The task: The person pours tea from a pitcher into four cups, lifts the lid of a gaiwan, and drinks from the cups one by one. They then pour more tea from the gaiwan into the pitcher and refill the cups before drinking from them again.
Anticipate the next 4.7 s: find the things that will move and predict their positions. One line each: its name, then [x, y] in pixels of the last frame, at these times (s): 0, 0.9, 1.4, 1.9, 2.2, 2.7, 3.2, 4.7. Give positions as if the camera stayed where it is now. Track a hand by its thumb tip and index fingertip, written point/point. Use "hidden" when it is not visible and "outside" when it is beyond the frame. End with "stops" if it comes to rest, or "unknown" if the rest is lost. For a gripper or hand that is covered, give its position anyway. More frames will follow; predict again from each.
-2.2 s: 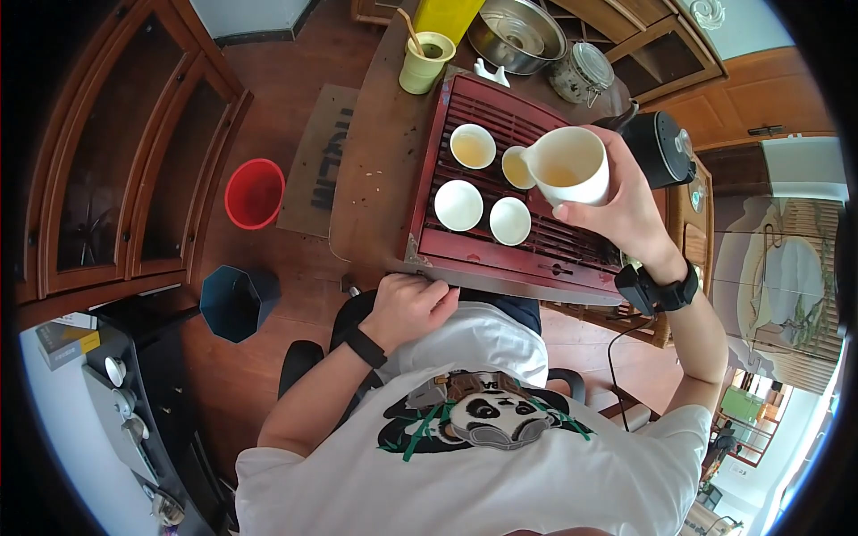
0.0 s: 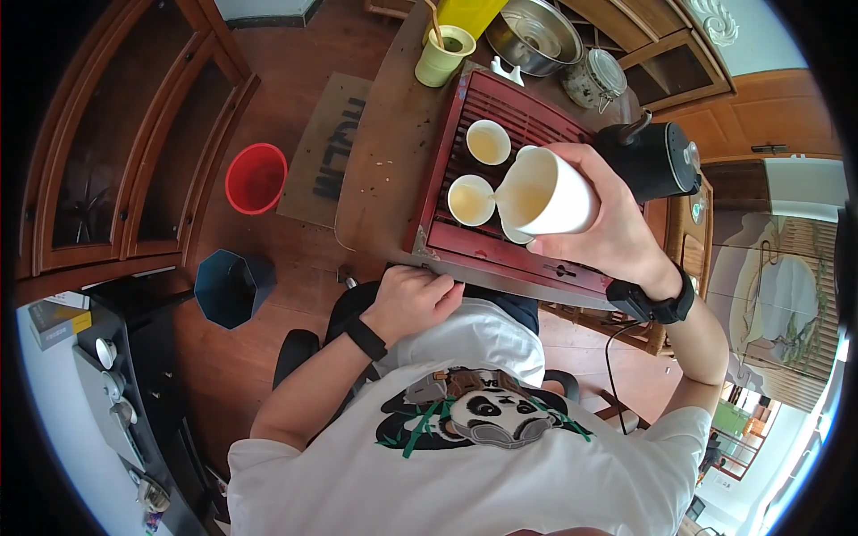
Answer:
white ceramic pitcher: [547, 192] [575, 218] [570, 224] [568, 218] [567, 220] [605, 206] [597, 185] [597, 188]
small teacup with white interior: [515, 232] [515, 232] [515, 232] [515, 232] [515, 232] [515, 232] [515, 232] [579, 267]
right hand: [531, 249]/[543, 154] [566, 268]/[585, 179] [557, 269]/[571, 190] [555, 260]/[563, 180] [555, 263]/[563, 183] [582, 231]/[617, 183] [572, 200]/[615, 173] [634, 275]/[653, 258]

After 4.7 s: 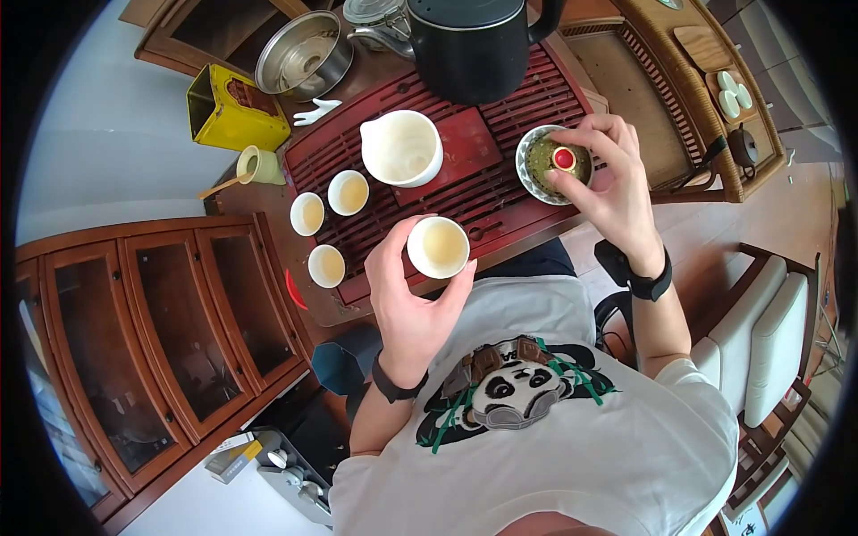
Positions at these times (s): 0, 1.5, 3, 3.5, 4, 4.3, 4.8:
small teacup with white interior: [438, 247] [524, 164] [387, 231] [380, 233] stops
small teacup with white interior: [326, 265] [326, 265] [326, 265] [326, 265] [326, 265] [319, 273] [452, 218]
green gaiwan lid with red knob: [558, 163] [618, 151] [617, 160] [617, 160] [615, 159] [613, 160] [620, 156]
left hand: [463, 263]/[416, 220] [522, 182]/[519, 123] [404, 246]/[369, 207] [389, 275]/[331, 246] [353, 271]/[307, 255] [344, 271]/[305, 258] [481, 241]/[432, 180]
right hand: [557, 176]/[564, 133] [638, 118]/[620, 122] [641, 131]/[615, 126] [643, 133]/[613, 130] [641, 132]/[612, 130] [638, 130]/[613, 128] [643, 126]/[626, 132]

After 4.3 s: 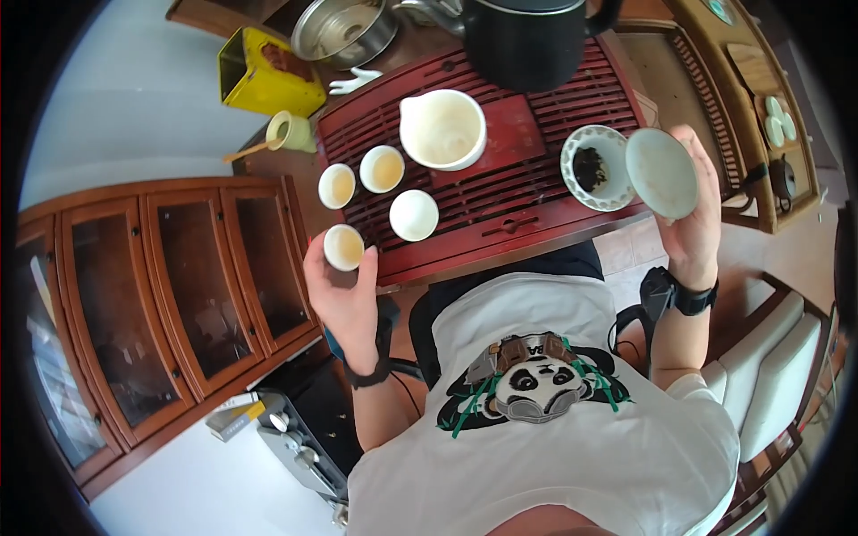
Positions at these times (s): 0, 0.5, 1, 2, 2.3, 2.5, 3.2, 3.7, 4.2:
small teacup with white interior: [343, 248] [492, 209] [561, 163] [552, 168] [351, 237] [344, 245] [358, 234] stops
small teacup with white interior: [337, 186] [337, 186] [337, 186] [337, 186] [337, 186] [337, 186] [337, 186] [337, 186] [320, 180]
left hand: [370, 249]/[330, 231] [516, 238]/[473, 168] [568, 188]/[556, 128] [549, 201]/[539, 128] [387, 248]/[324, 203] [370, 255]/[327, 223] [366, 243]/[330, 218] [335, 211]/[312, 158] [339, 204]/[317, 163]
right hand: [690, 147]/[665, 140] [696, 144]/[678, 147] [699, 145]/[682, 148] [694, 141]/[685, 152] [698, 153]/[675, 140] [693, 150]/[668, 137] [695, 149]/[670, 141] stops

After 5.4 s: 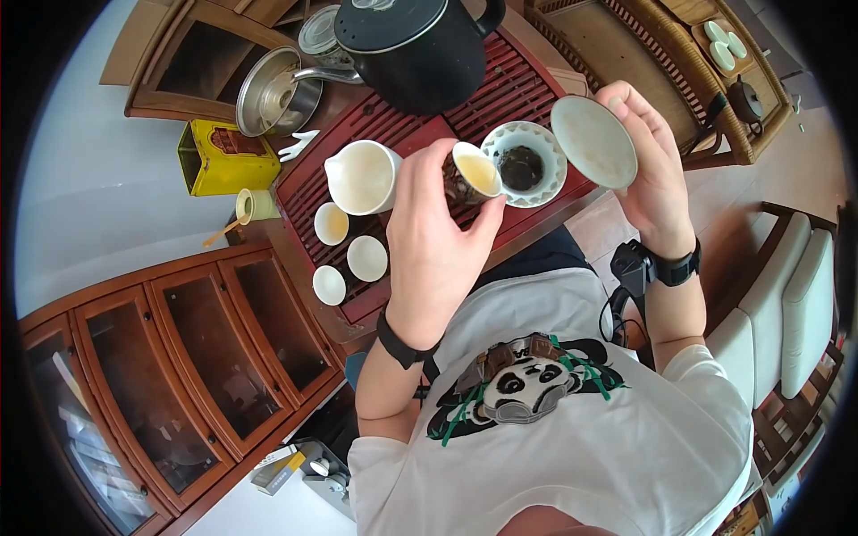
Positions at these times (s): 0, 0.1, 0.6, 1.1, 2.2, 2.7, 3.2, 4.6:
small teacup with white interior: [472, 173] [477, 167] [488, 162] [286, 258] [299, 241] stops
small teacup with white interior: [331, 224] [331, 224] [331, 224] [331, 224] [331, 224] [331, 223] [292, 213] [512, 158]
green gaiwan lid with red knob: [594, 141] [595, 141] [592, 144] [589, 145] [591, 143] [589, 144] [598, 140] [628, 135]
left hand: [492, 196]/[454, 145] [491, 189]/[462, 136] [492, 186]/[478, 122] [324, 270]/[264, 232] [317, 254]/[295, 218] [333, 248]/[315, 197] [317, 234]/[288, 195] [500, 192]/[521, 133]
right hand: [614, 101]/[600, 112] [612, 101]/[597, 113] [617, 104]/[597, 115] [607, 103]/[589, 113] [612, 97]/[587, 102] [615, 103]/[589, 109] [625, 107]/[593, 103] [654, 99]/[625, 96]

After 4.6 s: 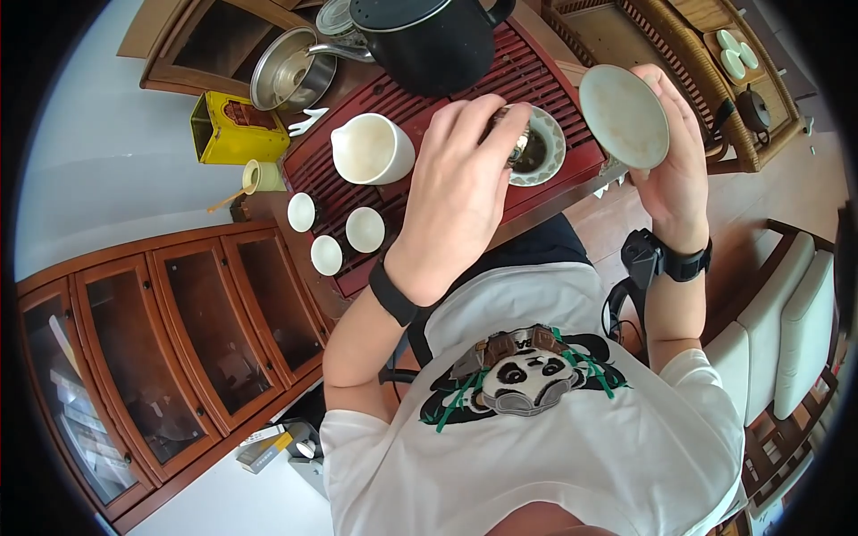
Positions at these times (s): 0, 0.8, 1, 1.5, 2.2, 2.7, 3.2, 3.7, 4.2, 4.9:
small teacup with white interior: [511, 135] [278, 207] [285, 203] [331, 182] stops
green gaiwan lid with red knob: [625, 117] [632, 134] [599, 134] [517, 143] [509, 146] [517, 142] [508, 141] [465, 143] [415, 138] [366, 129]
gaiwan bowl with patterned rim: [532, 145] [532, 145] [532, 145] [532, 145] [532, 145] [530, 140] [524, 139] [488, 136] [443, 125] [395, 114]
left hand: [499, 167]/[520, 110] [322, 216]/[268, 177] [305, 211]/[279, 177] [342, 196]/[326, 162] [388, 274]/[363, 235] [566, 234]/[530, 146] [575, 239]/[520, 148] [546, 253]/[469, 150] [506, 253]/[422, 144] [447, 219]/[348, 137]
right hand: [651, 84]/[623, 80] [651, 106]/[632, 86] [619, 112]/[607, 94] [527, 134]/[527, 119] [524, 164]/[517, 95] [509, 185]/[534, 89] [507, 180]/[528, 103] [467, 195]/[488, 92] [428, 187]/[434, 78] [401, 152]/[363, 81]

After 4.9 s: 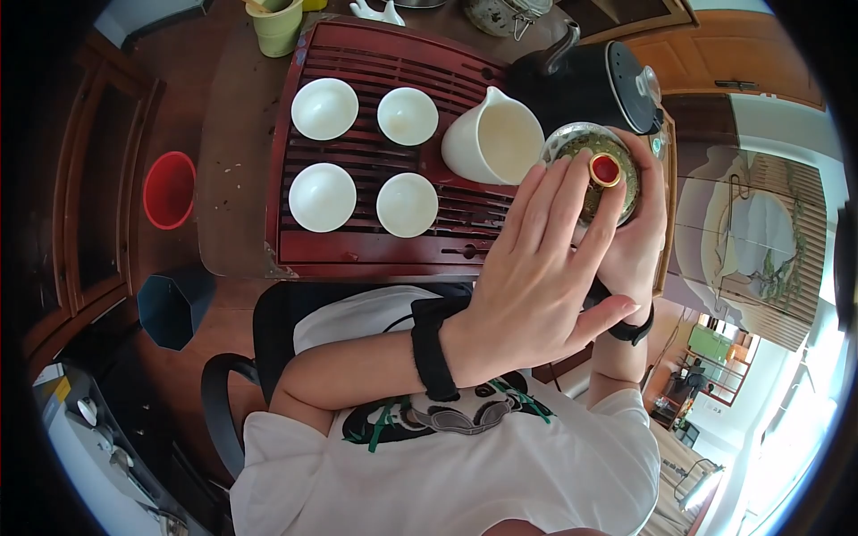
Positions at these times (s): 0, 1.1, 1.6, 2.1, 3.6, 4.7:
green gaiwan lid with red knob: [597, 173] [585, 147] [583, 142] [583, 138] [569, 126] [568, 127]
gaiwan bowl with patterned rim: [591, 172] [581, 149] [583, 145] [583, 141] [571, 130] [569, 131]
left hand: [624, 304]/[617, 184] [634, 279]/[600, 144] [634, 272]/[597, 142] [638, 273]/[591, 137] [619, 264]/[561, 123] [622, 264]/[560, 125]
right hand: [563, 196]/[614, 135] [563, 183]/[603, 101] [567, 176]/[601, 95] [571, 165]/[599, 86] [566, 157]/[572, 72] [562, 157]/[570, 73]

